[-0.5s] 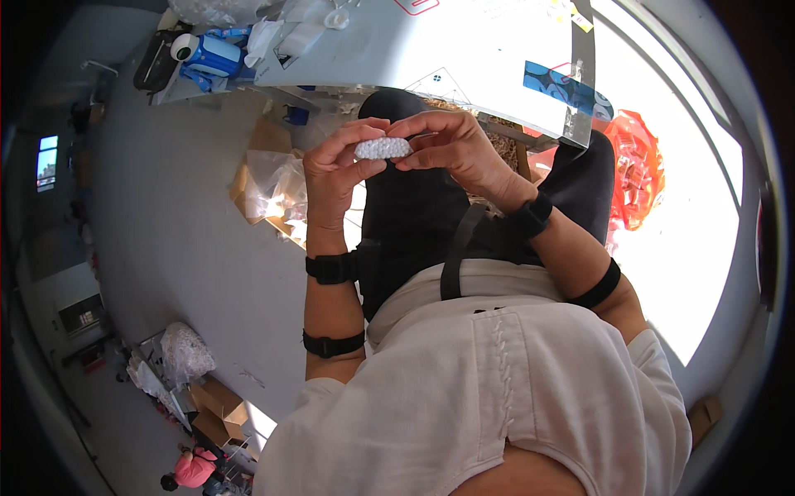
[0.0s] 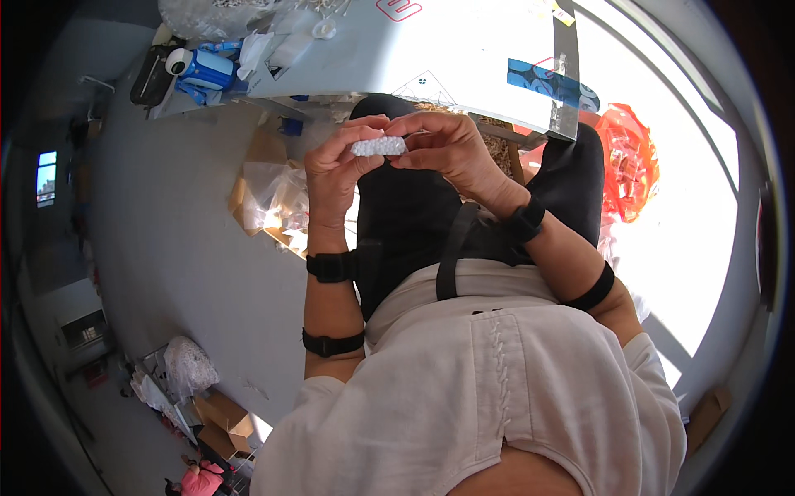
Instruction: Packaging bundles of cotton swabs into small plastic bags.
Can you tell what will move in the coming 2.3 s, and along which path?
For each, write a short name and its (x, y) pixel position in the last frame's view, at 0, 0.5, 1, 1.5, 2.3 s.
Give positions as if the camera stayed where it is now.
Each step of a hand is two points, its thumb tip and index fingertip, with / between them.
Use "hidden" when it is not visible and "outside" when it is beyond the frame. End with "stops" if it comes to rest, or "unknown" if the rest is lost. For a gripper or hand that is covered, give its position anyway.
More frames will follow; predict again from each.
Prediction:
bundle of white cotton swabs: (379, 146) (403, 132) (409, 129) (411, 129) (418, 120)
left hand: (385, 160)/(379, 132) (405, 145)/(400, 115) (409, 144)/(400, 106) (397, 130)/(407, 103) (394, 120)/(410, 98)
right hand: (400, 161)/(390, 134) (422, 146)/(421, 122) (432, 142)/(431, 120) (426, 146)/(429, 121) (426, 138)/(434, 115)

